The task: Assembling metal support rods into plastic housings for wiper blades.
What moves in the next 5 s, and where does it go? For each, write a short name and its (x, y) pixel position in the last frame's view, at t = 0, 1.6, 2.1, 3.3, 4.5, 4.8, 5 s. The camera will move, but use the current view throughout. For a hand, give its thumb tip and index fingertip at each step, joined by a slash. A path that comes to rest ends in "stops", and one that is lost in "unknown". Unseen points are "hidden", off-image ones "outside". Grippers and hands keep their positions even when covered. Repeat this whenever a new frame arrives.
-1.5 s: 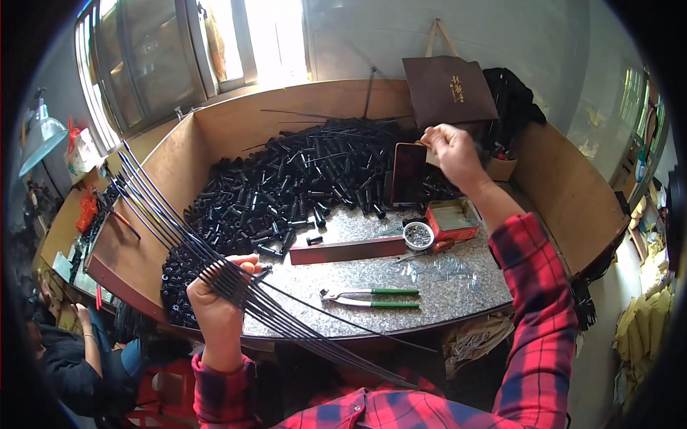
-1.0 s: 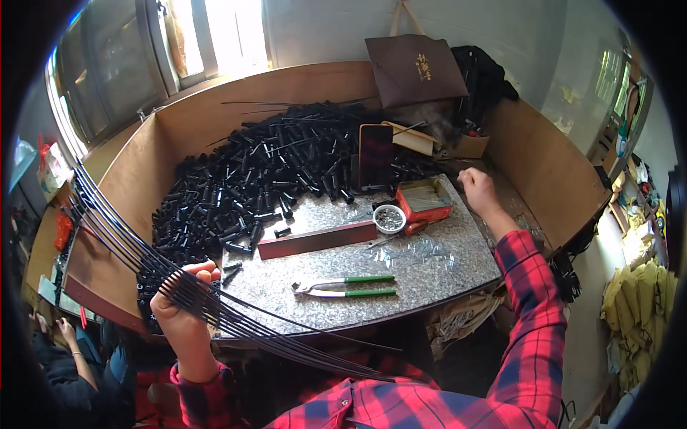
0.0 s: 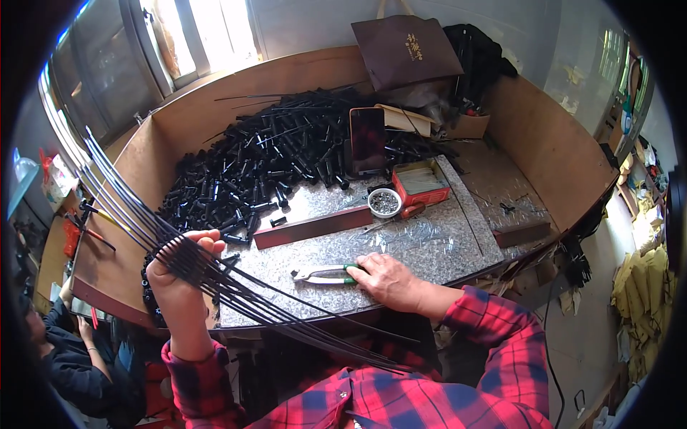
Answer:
bundle of thin black metal rods: (195, 265) (233, 255) (240, 222) (249, 207) (316, 280) stops
green-handled pincers: (341, 275) (374, 267) (374, 267) (374, 267) (374, 267) (363, 268) (380, 268)
left hand: (206, 241)/(207, 232) (250, 250)/(266, 253) (231, 186)/(255, 202) (236, 155)/(257, 172) (333, 332)/(328, 283) stops
right hand: (362, 285)/(355, 268) (324, 339)/(328, 343) (309, 263)/(288, 239) (333, 329)/(339, 339) (367, 344)/(361, 335) (361, 276)/(355, 256) (377, 274)/(373, 254)

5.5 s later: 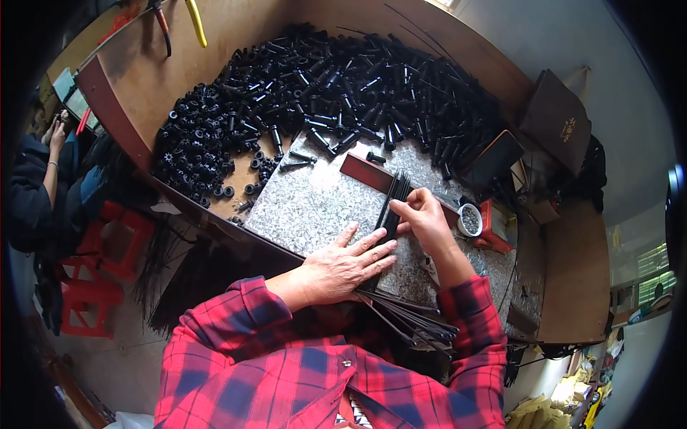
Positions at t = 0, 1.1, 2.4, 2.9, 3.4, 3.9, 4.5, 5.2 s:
left hand: (363, 300)/(395, 257) (360, 296)/(391, 255) (359, 295)/(384, 245) stops
right hand: (394, 202)/(406, 200) (435, 203)/(448, 182) (496, 214)/(495, 212) (457, 198)/(452, 184) (422, 187)/(417, 181) (415, 186)/(411, 181) stops

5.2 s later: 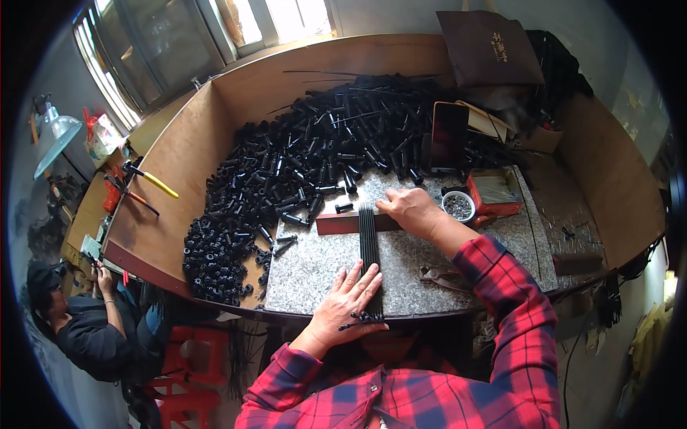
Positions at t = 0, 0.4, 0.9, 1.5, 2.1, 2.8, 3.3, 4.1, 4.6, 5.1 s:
right hand: (390, 208)/(388, 206) (401, 211)/(399, 208) (401, 212)/(399, 208) (397, 208)/(389, 203) (394, 208)/(386, 203) (408, 201)/(399, 197) (494, 182)/(493, 182) (501, 188)/(500, 187) (436, 189)/(424, 183) (401, 209)/(396, 204)

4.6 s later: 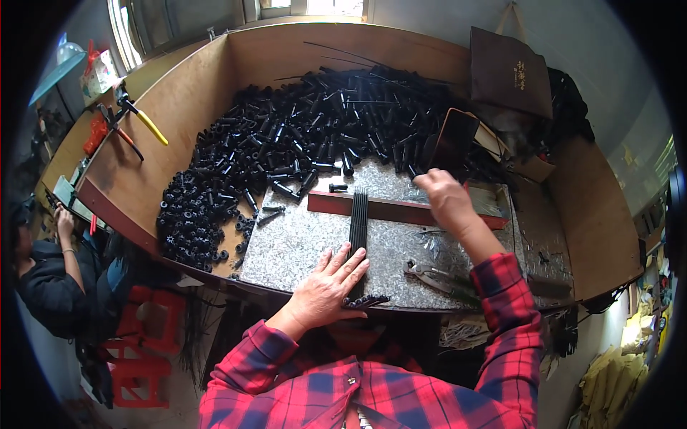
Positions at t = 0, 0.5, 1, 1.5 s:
right hand: (434, 189)/(423, 181) (395, 201)/(391, 195) (394, 200)/(389, 194) (392, 199)/(382, 190)

